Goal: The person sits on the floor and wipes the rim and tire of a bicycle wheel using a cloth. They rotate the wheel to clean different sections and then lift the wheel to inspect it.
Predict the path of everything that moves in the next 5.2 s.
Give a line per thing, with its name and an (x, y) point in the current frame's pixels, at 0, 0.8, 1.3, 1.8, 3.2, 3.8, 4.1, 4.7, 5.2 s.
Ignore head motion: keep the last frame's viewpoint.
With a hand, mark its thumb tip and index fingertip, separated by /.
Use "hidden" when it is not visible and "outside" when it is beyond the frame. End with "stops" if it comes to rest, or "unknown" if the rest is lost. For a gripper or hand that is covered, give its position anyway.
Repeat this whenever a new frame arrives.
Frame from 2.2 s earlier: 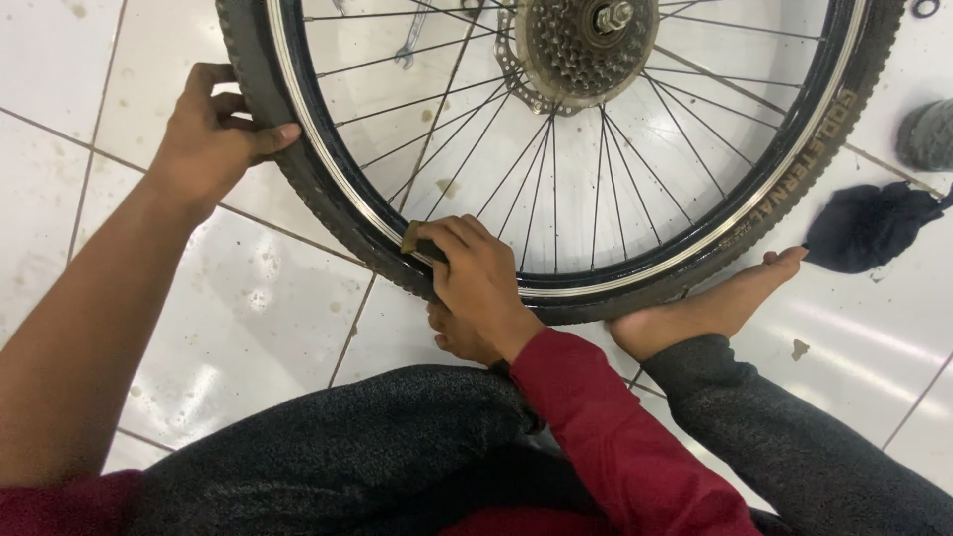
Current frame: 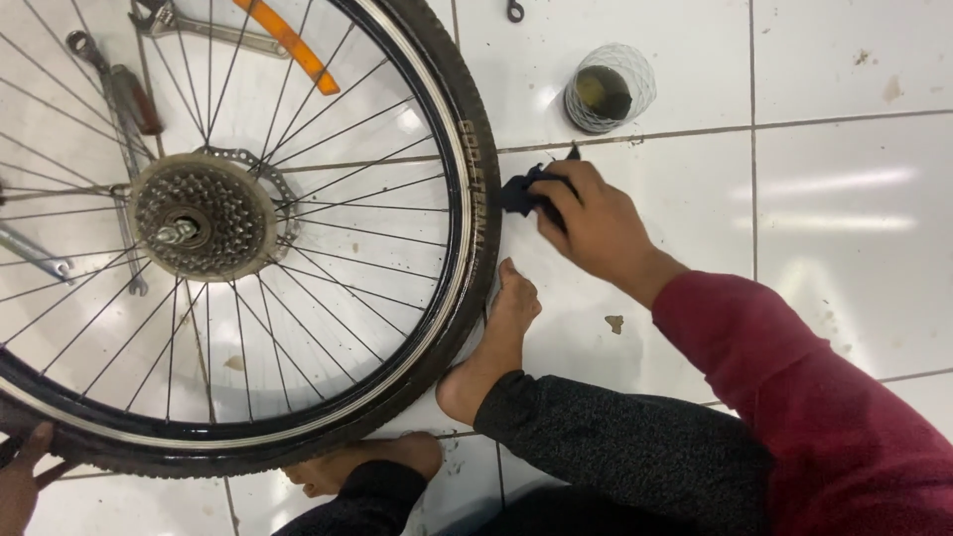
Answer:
bicycle wheel: (201, 219) (234, 240) (228, 243) (225, 243) (234, 238) (246, 224) (247, 218) (221, 194) (224, 193)
dark cloth: (533, 191) (343, 403) (257, 411) (272, 437) (393, 364) (258, 427) (413, 350) (393, 346) (392, 366)
left hand: (47, 424)/(34, 416) (42, 412)/(29, 409) (30, 417)/(15, 407) (35, 416)/(24, 405) (41, 417)/(29, 408) (47, 408)/(25, 404) (46, 397)/(31, 393) (20, 384)/outside outside
right hand: (536, 214)/(535, 188) (354, 423)/(327, 425) (248, 431)/(243, 409) (263, 465)/(252, 449) (428, 375)/(386, 375) (297, 490)/(247, 446) (442, 362)/(406, 366) (425, 361)/(398, 361) (427, 374)/(396, 379)

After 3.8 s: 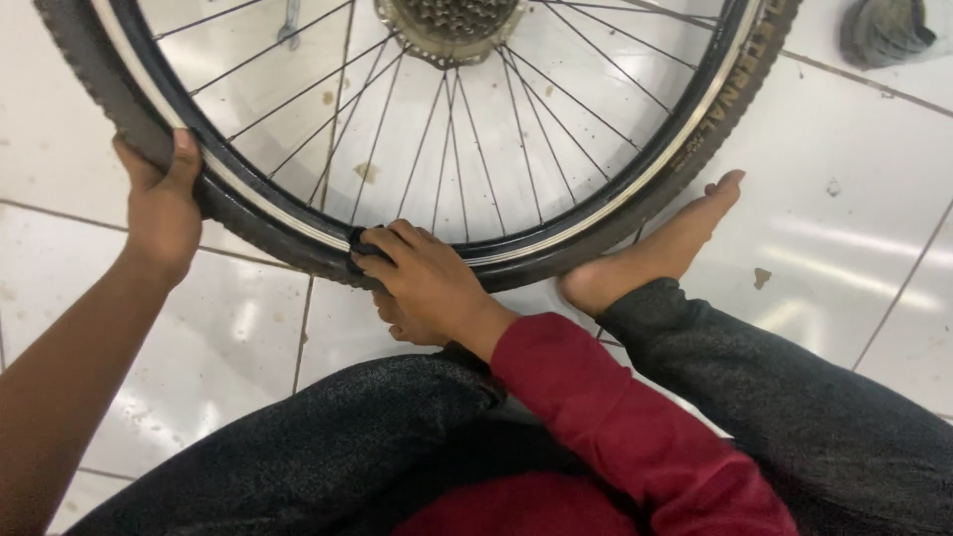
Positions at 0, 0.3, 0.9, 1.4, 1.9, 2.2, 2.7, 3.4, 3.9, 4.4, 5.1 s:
bicycle wheel: (447, 6) (445, 1) outside outside outside outside outside outside outside outside outside
dark cloth: (365, 250) (562, 229) (540, 218) (524, 240) (642, 161) (545, 228) (668, 133) (648, 138) (568, 218) (539, 238) (598, 171)
left hand: (179, 128)/(140, 117) (176, 117)/(151, 108) (145, 89)/(111, 69) (124, 77)/(78, 55) (188, 134)/(189, 109) (200, 144)/(209, 145) (258, 187)/(235, 127) (217, 183)/(191, 146) (216, 185)/(181, 140) (211, 180)/(181, 136) (199, 181)/(179, 140)
right hand: (394, 327)/(364, 263) (589, 253)/(551, 243) (569, 246)/(543, 234) (560, 260)/(526, 254) (658, 187)/(634, 183) (586, 243)/(550, 237) (689, 158)/(660, 151) (664, 172)/(638, 163) (609, 234)/(573, 225) (580, 254)/(544, 252) (627, 207)/(599, 183)

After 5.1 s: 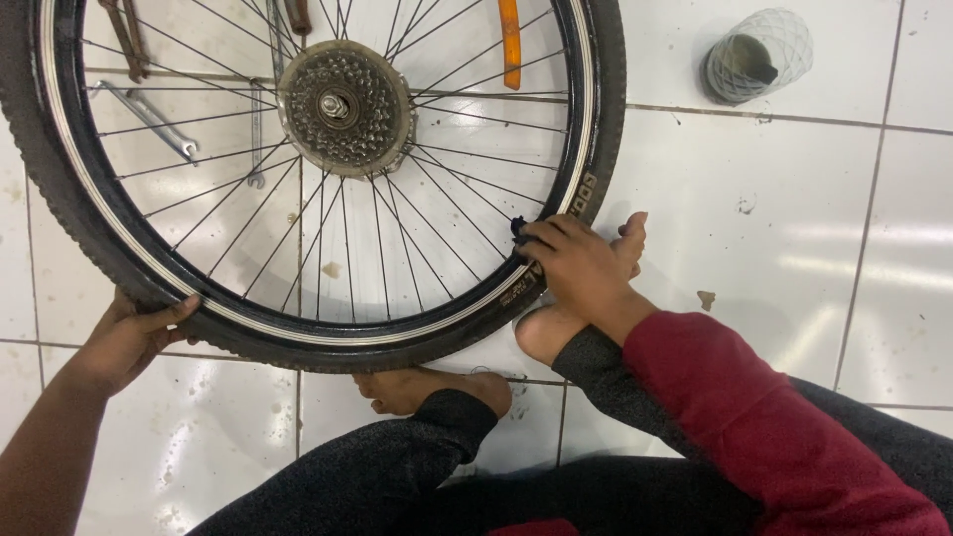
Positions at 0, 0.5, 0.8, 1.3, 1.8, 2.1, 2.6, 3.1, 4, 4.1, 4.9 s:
dark cloth: (523, 234) (530, 218) (568, 160) (541, 207) (542, 203) (539, 215) (570, 180) (574, 151) (569, 166) (562, 184) (565, 172)
left hand: (193, 303)/(178, 273) (199, 304)/(183, 276) (199, 303)/(178, 280) (194, 285)/(81, 258) (511, 338)/(513, 271) (502, 336)/(507, 267) (493, 344)/(498, 279) (480, 343)/(490, 287) (465, 348)/(474, 301) (470, 349)/(470, 302) (481, 344)/(469, 303)
right hand: (555, 259)/(525, 244) (560, 239)/(535, 225) (580, 197)/(570, 172) (541, 230)/(540, 215) (539, 222)/(544, 212) (537, 230)/(539, 221) (575, 194)/(573, 189) (575, 166)/(576, 160) (569, 182)/(572, 175) (563, 195)/(565, 189) (563, 185)/(566, 178)

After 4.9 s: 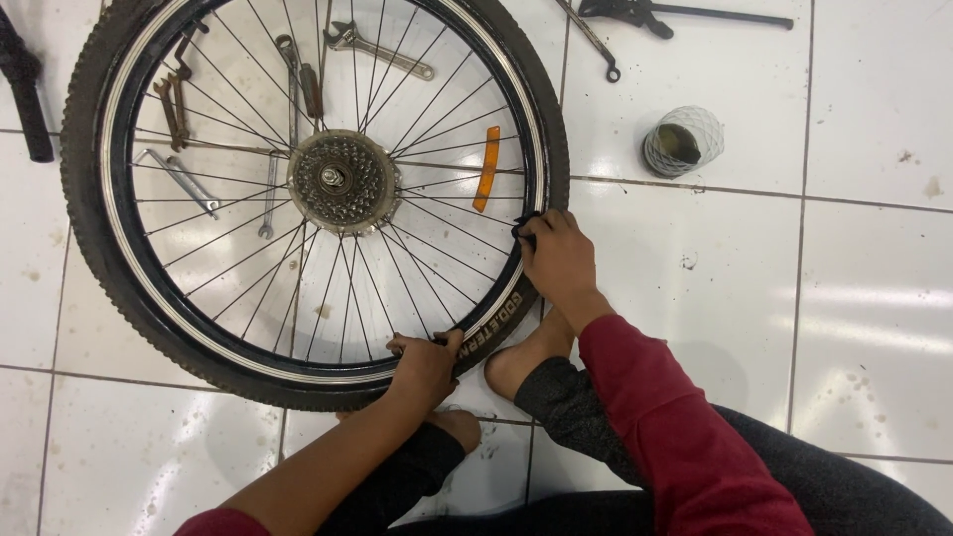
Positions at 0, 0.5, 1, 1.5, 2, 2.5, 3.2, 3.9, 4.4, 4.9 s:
dark cloth: (526, 229) (521, 243) (514, 252) (516, 254) (513, 263) (518, 252) (521, 271) (522, 251) (518, 255) (536, 229)
left hand: (454, 381)/(445, 342) (455, 383)/(444, 343) (454, 383)/(444, 342) (454, 380)/(444, 342) (452, 382)/(443, 344) (429, 393)/(429, 350) (428, 383)/(413, 345) (474, 377)/(476, 302) (456, 391)/(454, 321) (433, 386)/(420, 346)
right hand: (524, 240)/(527, 234) (520, 250)/(524, 244) (512, 263)/(518, 257) (515, 260)/(523, 254) (514, 268)/(520, 262) (519, 261)/(523, 255) (514, 279)/(517, 268) (519, 260)/(522, 253) (517, 266)/(520, 258) (530, 240)/(533, 231)

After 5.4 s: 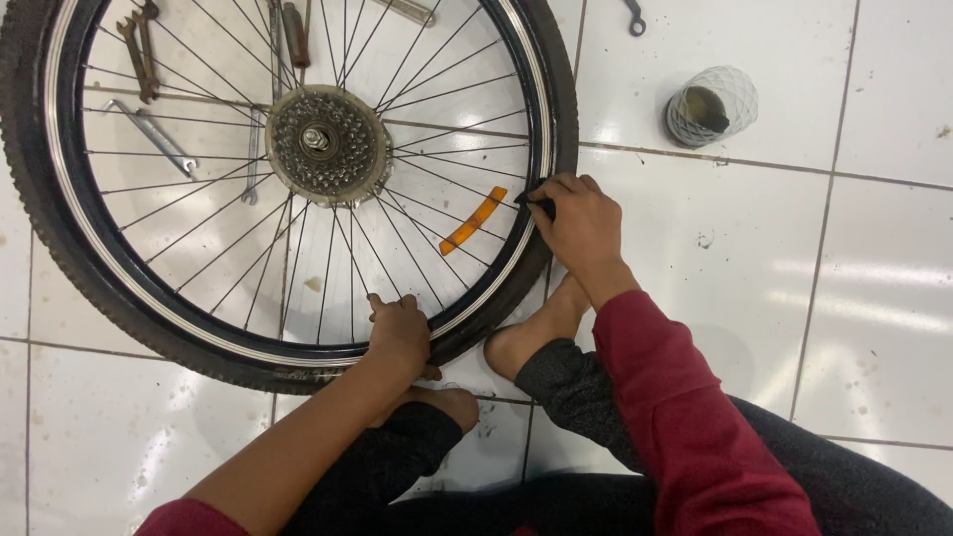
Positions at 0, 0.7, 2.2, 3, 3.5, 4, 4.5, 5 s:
bicycle wheel: (326, 143) (327, 139) (325, 138) (323, 142) (322, 142) (322, 138) (311, 144) (307, 150)
dark cloth: (538, 201) (529, 225) (522, 220) (500, 259) (500, 257) (536, 195) (488, 263) (507, 137)
left hand: (417, 361)/(403, 330) (444, 345)/(461, 260) (454, 366)/(455, 254) (426, 284)/(416, 261) (435, 285)/(409, 262) (434, 293)/(388, 267) (460, 341)/(443, 258) (457, 344)/(441, 263)
right hand: (533, 212)/(536, 203) (527, 236)/(528, 231) (522, 232)/(523, 226) (494, 271)/(496, 265) (501, 264)/(502, 259) (529, 203)/(531, 198) (495, 272)/(496, 270) (512, 147)/(513, 145)

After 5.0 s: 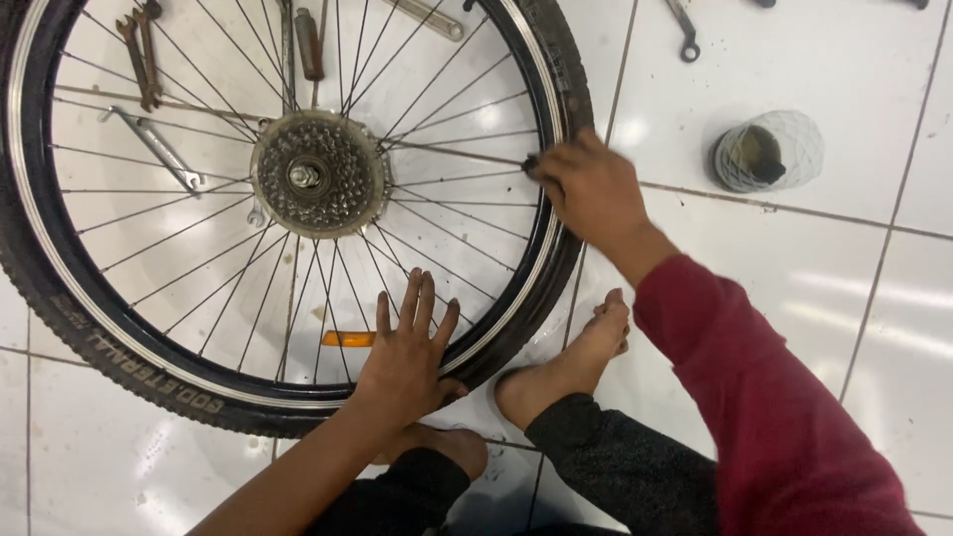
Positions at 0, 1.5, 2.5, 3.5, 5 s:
dark cloth: (536, 167) (560, 202) (546, 233) (528, 232) (522, 183)
left hand: (468, 388)/(456, 300) (408, 419)/(414, 326) (503, 341)/(462, 272) (458, 394)/(428, 309) (497, 357)/(468, 274)
right hand: (541, 178)/(542, 176) (564, 211)/(566, 204) (544, 240)/(546, 234) (531, 247)/(533, 237) (518, 185)/(523, 179)

